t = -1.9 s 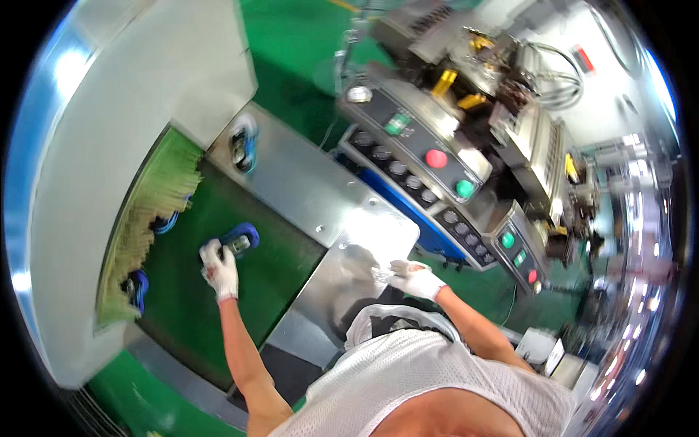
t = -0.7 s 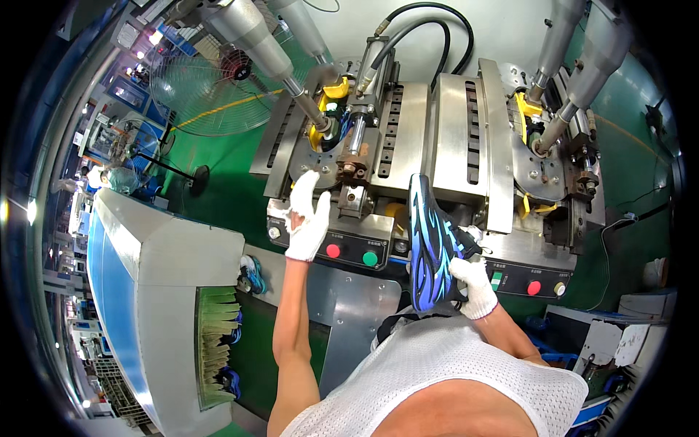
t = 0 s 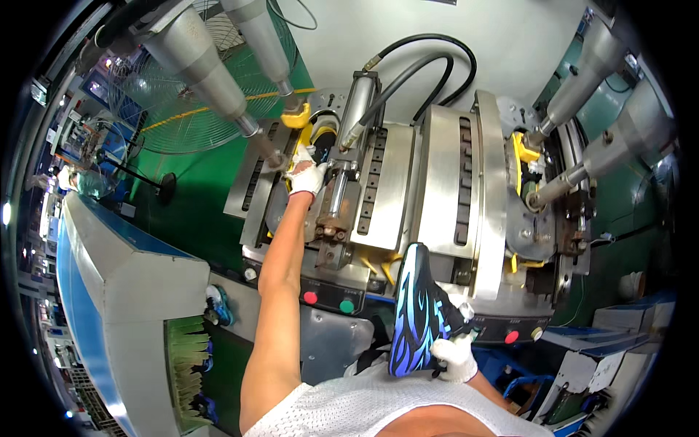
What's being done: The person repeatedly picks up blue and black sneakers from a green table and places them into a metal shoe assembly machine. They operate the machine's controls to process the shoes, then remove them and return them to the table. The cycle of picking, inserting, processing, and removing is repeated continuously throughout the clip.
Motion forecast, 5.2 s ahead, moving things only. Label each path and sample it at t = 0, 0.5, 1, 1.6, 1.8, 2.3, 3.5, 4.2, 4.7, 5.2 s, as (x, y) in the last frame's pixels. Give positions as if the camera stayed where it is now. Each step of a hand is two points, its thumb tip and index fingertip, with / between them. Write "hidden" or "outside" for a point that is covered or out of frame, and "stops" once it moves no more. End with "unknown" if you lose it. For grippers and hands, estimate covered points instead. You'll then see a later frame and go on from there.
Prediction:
black and blue sneaker: (422, 311) (378, 274) (334, 154) (325, 145) (299, 186) (290, 182) hidden hidden hidden hidden
black and blue sneaker: (321, 147) (273, 201) (291, 359) (305, 369) (305, 368) (312, 373) stops
black and blue sneaker: (532, 186) (532, 186) (532, 186) (532, 186) (532, 186) (532, 186) (532, 186) (532, 186) (507, 197) (431, 347)
black and blue sneaker: (204, 409) (204, 409) (204, 409) (204, 409) (204, 409) (204, 409) (298, 360) (497, 323) (506, 332) (514, 202)
left hand: (322, 164)/(300, 144) (275, 209)/(251, 191) (301, 364)/(284, 359) (319, 374)/(302, 373) (320, 372)/(304, 370) (249, 394)/(244, 396) (297, 396)/(290, 390) (508, 239)/(498, 211) (504, 188)/(484, 174) (402, 353)/(398, 323)
right hand: (428, 349)/(428, 320) (393, 293)/(392, 272) (334, 144)/(340, 140) (310, 145)/(316, 146) (293, 218)/(299, 184) (373, 300)/(366, 270) (312, 397)/(300, 380) (514, 357)/(509, 356) (528, 356)/(526, 353) (514, 197)/(517, 195)

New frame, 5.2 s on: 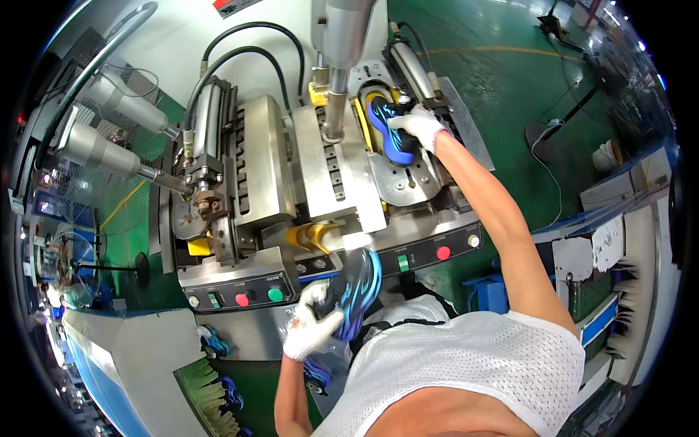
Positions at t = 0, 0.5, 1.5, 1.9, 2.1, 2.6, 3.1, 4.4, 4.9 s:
black and blue sneaker: (316, 375) (316, 375) (302, 363) (319, 338) (374, 324) (564, 318) (605, 284) hidden (611, 289)
black and blue sneaker: (352, 295) (322, 344) (313, 340) (329, 340) (400, 333) (570, 365) (604, 338) hidden (597, 358)
black and blue sneaker: hidden hidden (235, 393) (235, 393) (235, 393) hidden hidden (235, 389) (301, 369)
left hand: (341, 312)/(326, 286) (329, 347)/(312, 352) (325, 367)/(306, 369) (332, 347)/(324, 348) (378, 340)/(366, 328) (549, 328)/(553, 302) (593, 298)/(594, 276) (236, 391)/(233, 394) (302, 370)/(296, 367)
right hand: (395, 125)/(402, 122) (376, 127)/(392, 123) (329, 350)/(329, 327) (337, 343)/(349, 332) (404, 335)/(410, 341) (557, 365)/(560, 369) (604, 332)/(612, 338) (391, 327)/(393, 310) (316, 369)/(306, 358)

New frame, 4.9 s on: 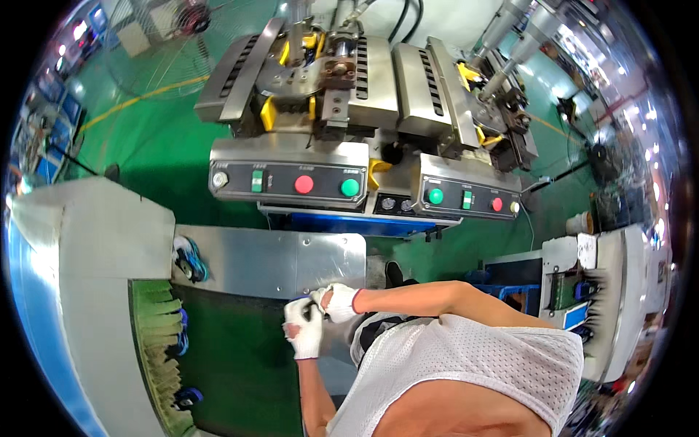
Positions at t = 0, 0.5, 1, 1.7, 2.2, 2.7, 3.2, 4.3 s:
black and blue sneaker: (309, 49) (309, 49) (309, 49) (300, 87) (277, 98) (288, 297) (291, 310) (307, 313)
black and blue sneaker: (311, 305) (388, 230) (422, 167) (421, 172) (357, 108) (308, 92) (307, 78) hidden
left hand: (311, 307)/(304, 302) (313, 212)/(293, 187) (307, 125)/(294, 108) (303, 86)/(286, 78) (271, 123)/(245, 115) (300, 307)/(283, 310) (307, 310)/(291, 316) (190, 400)/(180, 403)
right hand: (323, 312)/(314, 296) (409, 244)/(389, 232) (440, 188)/(424, 178) (438, 198)/(432, 197) (370, 115)/(364, 111) (302, 86)/(306, 85) (289, 77)/(293, 75) (402, 255)/(398, 229)

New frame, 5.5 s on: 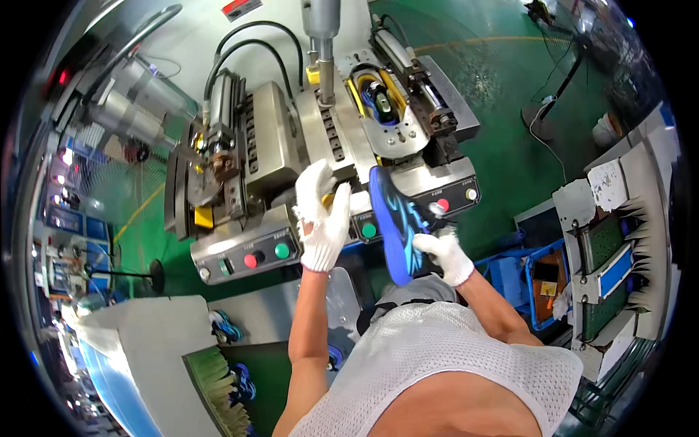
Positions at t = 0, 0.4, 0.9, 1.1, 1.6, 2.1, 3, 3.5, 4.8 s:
black and blue sneaker: (333, 357) (333, 357) (333, 357) (333, 357) (333, 357) (333, 357) (320, 326) (448, 275) (619, 235)
black and blue sneaker: (380, 102) (378, 101) (373, 97) (359, 160) (323, 326) (318, 315) (324, 315) (486, 292) (622, 302)
black and blue sneaker: (400, 224) (484, 180) (456, 139) (393, 95) (378, 104) (392, 83) stops
left hand: (346, 187)/(326, 164) (384, 103)/(364, 104) (364, 112)/(355, 117) (352, 198)/(340, 181) (329, 335)/(306, 345) (339, 314)/(324, 322) (334, 331)/(327, 338) (443, 298)/(415, 281) (336, 308)/(330, 309)
right hand: (414, 238)/(411, 235) (490, 212)/(489, 221) (461, 166)/(460, 168) (397, 93)/(398, 99) (371, 102)/(383, 94) (369, 239)/(359, 209) (336, 316)/(339, 308) (483, 304)/(484, 295) (466, 277)/(466, 262)

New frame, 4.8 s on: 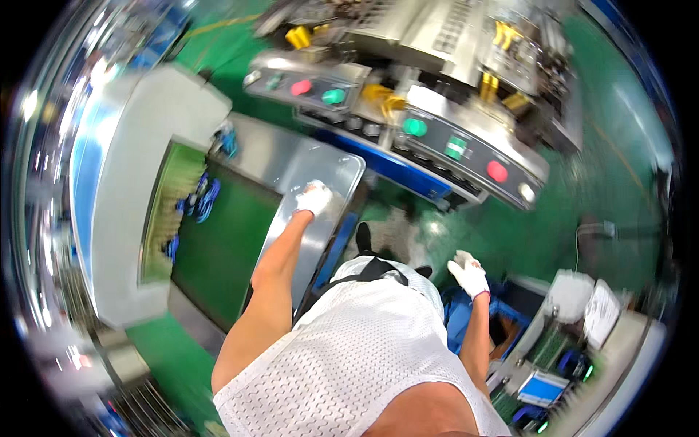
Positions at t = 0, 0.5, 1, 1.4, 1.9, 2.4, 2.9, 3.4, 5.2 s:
black and blue sneaker: hidden hidden hidden outside outside outside (344, 20) (282, 33) (285, 197)
black and blue sneaker: (204, 199) (204, 199) (216, 203) (278, 194) (344, 122) (389, 78) (404, 98) (352, 40) (320, 20)
left hand: (330, 194)/(324, 191) (220, 211)/(205, 215) (217, 205)/(213, 204) (292, 197)/(290, 190) (293, 94)/(282, 73) (324, 39)/(319, 26) (351, 23)/(339, 13) (281, 56)/(265, 41) (305, 209)/(291, 207)
right hand: (450, 264)/(459, 253) (411, 231)/(420, 218) (349, 211)/(356, 197) (306, 210)/(308, 204) (362, 138)/(356, 139) (399, 98)/(393, 86) (405, 118)/(402, 120) (356, 48)/(365, 48) (354, 117)/(344, 90)

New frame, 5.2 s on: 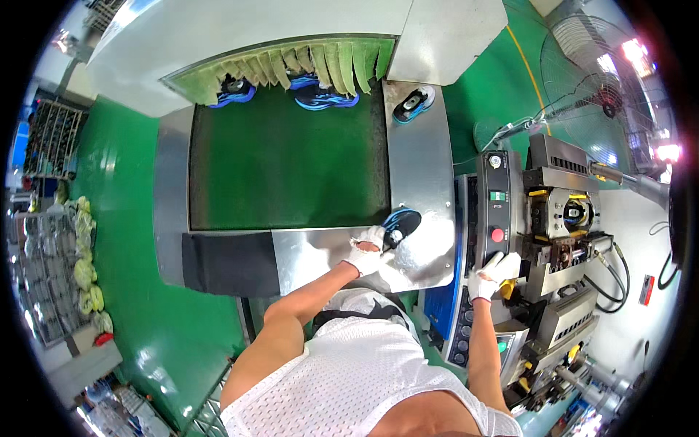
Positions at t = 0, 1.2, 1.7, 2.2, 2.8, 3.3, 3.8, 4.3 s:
black and blue sneaker: (549, 354) (549, 354) (549, 354) (549, 354) (546, 344) (487, 324) (405, 246) (419, 260)
black and blue sneaker: (233, 93) (262, 140) (480, 278) (490, 407) (494, 406) (541, 340) (551, 345) hidden
left hand: (390, 254)/(382, 230) (255, 144)/(251, 139) (451, 304)/(467, 302) (541, 357)/(552, 343) (549, 346)/(548, 333) (471, 316)/(484, 294) (404, 259)/(386, 241) (391, 256)/(391, 235)
right hand: (490, 260)/(513, 249) (405, 300)/(424, 290) (436, 290)/(465, 278) (470, 405)/(472, 398) (472, 407)/(472, 403) (542, 335)/(538, 341) (541, 341)/(546, 348) (444, 308)/(473, 297)

